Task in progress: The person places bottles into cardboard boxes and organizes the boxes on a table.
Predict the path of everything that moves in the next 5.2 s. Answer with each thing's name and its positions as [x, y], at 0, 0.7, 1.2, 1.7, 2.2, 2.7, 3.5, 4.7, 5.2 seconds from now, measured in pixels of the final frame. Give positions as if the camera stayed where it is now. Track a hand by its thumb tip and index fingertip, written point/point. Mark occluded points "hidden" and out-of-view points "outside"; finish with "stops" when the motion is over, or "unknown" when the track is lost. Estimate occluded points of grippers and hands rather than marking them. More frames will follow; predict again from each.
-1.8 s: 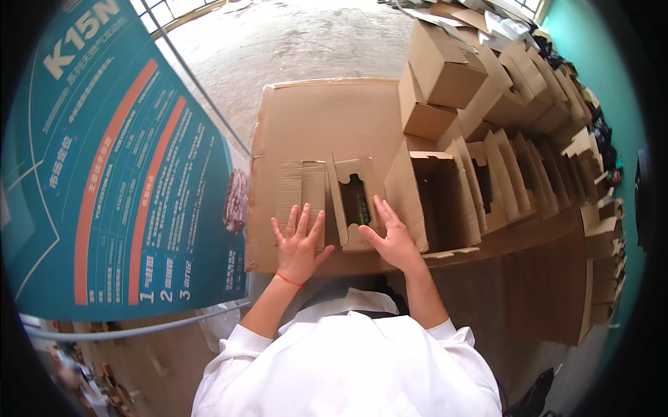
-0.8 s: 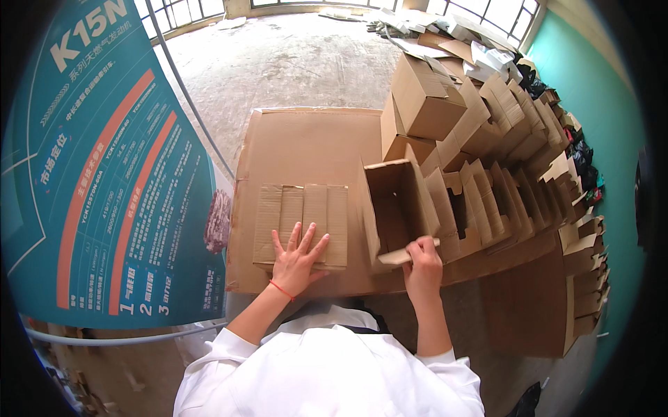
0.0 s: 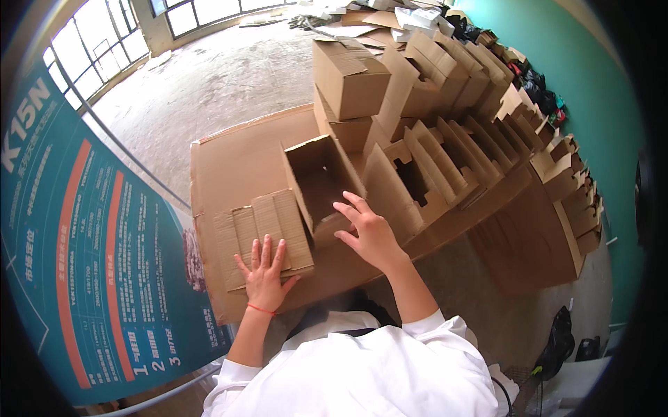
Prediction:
cardboard box: [324, 186] [324, 186] [324, 186] [324, 186] [324, 186] [322, 187] [335, 214] [333, 210] [327, 215]
left hand: [296, 278]/[283, 242] [451, 236]/[453, 207] [434, 237]/[426, 205] [416, 233]/[404, 205] [418, 234]/[409, 205] [345, 225]/[340, 215] [378, 258]/[377, 255] [369, 249]/[345, 223] [366, 259]/[338, 225]
right hand: [345, 226]/[345, 211] [426, 206]/[420, 202] [424, 211]/[422, 209] [386, 191]/[378, 193] [395, 183]/[388, 190] [438, 164]/[412, 172] [334, 243]/[328, 226] [341, 190]/[342, 163] [335, 209]/[343, 185]

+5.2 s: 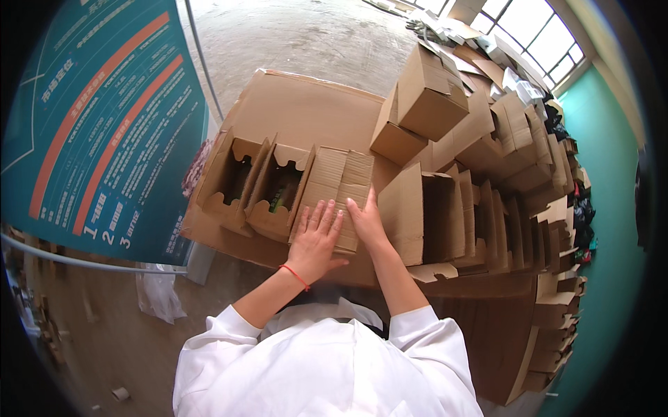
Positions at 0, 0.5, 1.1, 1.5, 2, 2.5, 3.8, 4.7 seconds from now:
cardboard box: [423, 219] [423, 219] [423, 219] [423, 219] [423, 219] [423, 219] [417, 218] [406, 210]
left hand: [344, 260]/[340, 214] [357, 258]/[347, 213] [356, 248]/[352, 211] [353, 244]/[349, 208] [358, 244]/[351, 210] [360, 245]/[353, 210] [361, 252]/[361, 214] [366, 257]/[367, 217]
right hand: [347, 198]/[368, 182] [452, 234]/[462, 214] [476, 254]/[472, 261] [446, 248]/[445, 252] [429, 224]/[430, 231] [495, 244]/[500, 214] [394, 222]/[390, 212] [398, 244]/[411, 214]

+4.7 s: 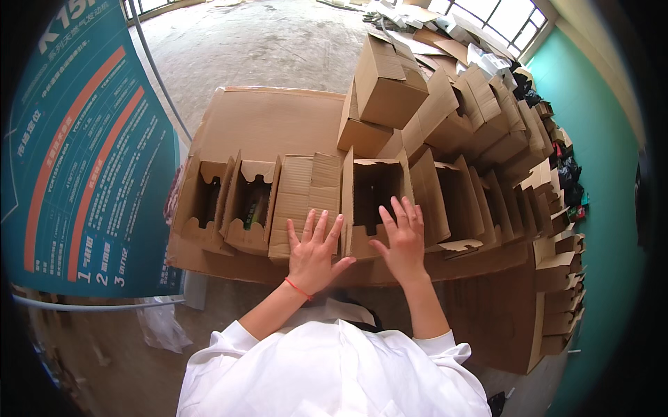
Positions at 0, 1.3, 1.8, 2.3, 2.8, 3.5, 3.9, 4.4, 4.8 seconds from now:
cardboard box: [451, 203] [450, 204] [424, 202] stops
cardboard box: [493, 205] [493, 205] [493, 205] [472, 215] [476, 223] [466, 224] [469, 223] [469, 231] [472, 221]
clear bottle with green cap: hidden hidden hidden [469, 215] hidden hidden hidden [480, 206] [410, 208]
left hand: [347, 257]/[341, 218] [382, 259]/[380, 220] [411, 247]/[398, 211] [403, 251]/[388, 209] [457, 278]/[471, 256] [442, 281]/[461, 257] [444, 281]/[460, 261] [444, 279]/[453, 253] [433, 288]/[443, 263]
right hand: [377, 238]/[384, 207] [438, 229]/[449, 213] [483, 227]/[493, 213] [461, 224]/[455, 234] [462, 275]/[457, 273] [430, 247]/[427, 247] [441, 234]/[434, 233] [502, 227]/[501, 200] [408, 221]/[402, 202]

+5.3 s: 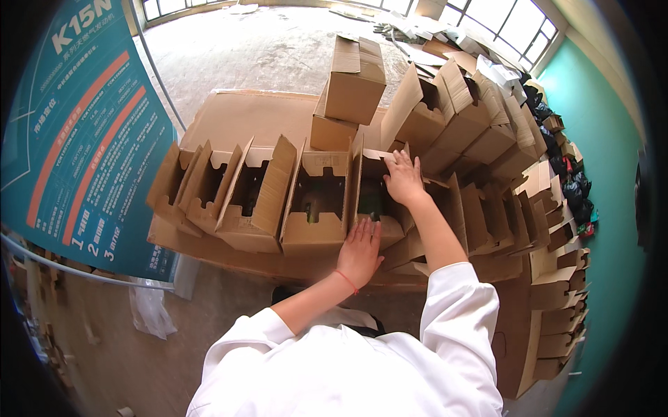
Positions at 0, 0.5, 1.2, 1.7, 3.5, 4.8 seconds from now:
small cardboard box: [172, 185] [172, 185] [186, 188] [215, 128] [200, 102] [200, 102]
small cardboard box: [210, 188] [210, 188] [210, 188] [210, 188] [238, 106] [234, 105]
cardboard box: [257, 195] [257, 195] [257, 195] [257, 195] [279, 114] [280, 106]
cardboard box: [318, 200] [318, 200] [318, 200] [318, 200] [318, 200] [224, 174]
cardboard box: [382, 198] [381, 195] [364, 185] stops
clear bottle with green cap: [312, 207] hidden hidden hidden hidden [235, 179]
left hand: [380, 256]/[376, 223] [350, 276]/[354, 257] [182, 213]/[193, 210] [199, 144]/[210, 146] [241, 133]/[247, 120] [196, 181]/[193, 189]
right hand: [386, 176]/[389, 154] [363, 203]/[365, 187] [345, 210]/[355, 192] [335, 218]/[349, 203] [243, 138]/[257, 125] [261, 203]/[266, 207]

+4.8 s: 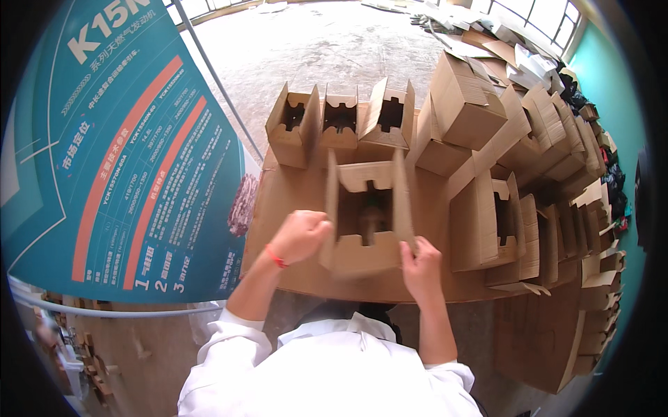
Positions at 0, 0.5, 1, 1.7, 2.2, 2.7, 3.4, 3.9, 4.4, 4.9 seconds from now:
cardboard box: [367, 217] [270, 194] stops
cardboard box: [486, 221] [486, 221] [484, 225] [383, 214] [340, 205] stops
cardboard box: [530, 242] [530, 242] [530, 242] [530, 242] [530, 242] [513, 241] [456, 234] stops
small cardboard box: hidden hidden [552, 242] [552, 242] [552, 242] [552, 242] [553, 240] [510, 245] [480, 237] [481, 231]
clear bottle with green cap: [371, 217] [270, 192] hidden hidden hidden hidden hidden hidden hidden hidden
left hand: [329, 224]/[321, 232] [243, 193]/[237, 196] [287, 234]/[264, 196] [293, 236]/[268, 198] [275, 240]/[269, 206] [314, 245]/[301, 215] [427, 293]/[427, 259] [439, 289]/[422, 250] [489, 319]/[512, 295] [486, 296]/[496, 277]
right hand: [406, 244]/[407, 246] [306, 221]/[305, 197] [487, 228]/[510, 217] [349, 225]/[359, 230] [413, 223]/[422, 204] [508, 249]/[504, 246] [553, 233]/[566, 228] [503, 250]/[505, 254] [486, 246]/[480, 251] [478, 248]/[478, 251]

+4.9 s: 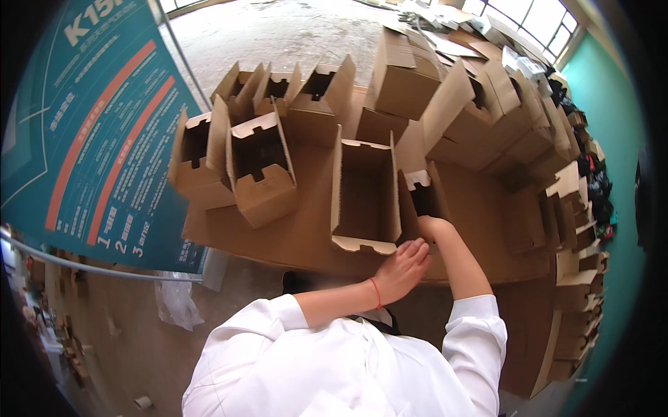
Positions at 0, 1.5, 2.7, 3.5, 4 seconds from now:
cardboard box: [365, 194] [364, 189] [358, 188] [356, 185] [333, 174]
small cardboard box: [421, 203] [420, 189] stops
clear bottle with green cap: hidden [361, 195] [329, 203] hidden hidden
left hand: [421, 272]/[431, 249] [347, 218]/[335, 174] [325, 240]/[322, 179] [350, 242]/[347, 193] [330, 223]/[326, 185]
right hand: [420, 223]/[422, 226] [360, 198]/[369, 169] [382, 185]/[388, 161] [359, 190]/[363, 168] [352, 188]/[363, 170]

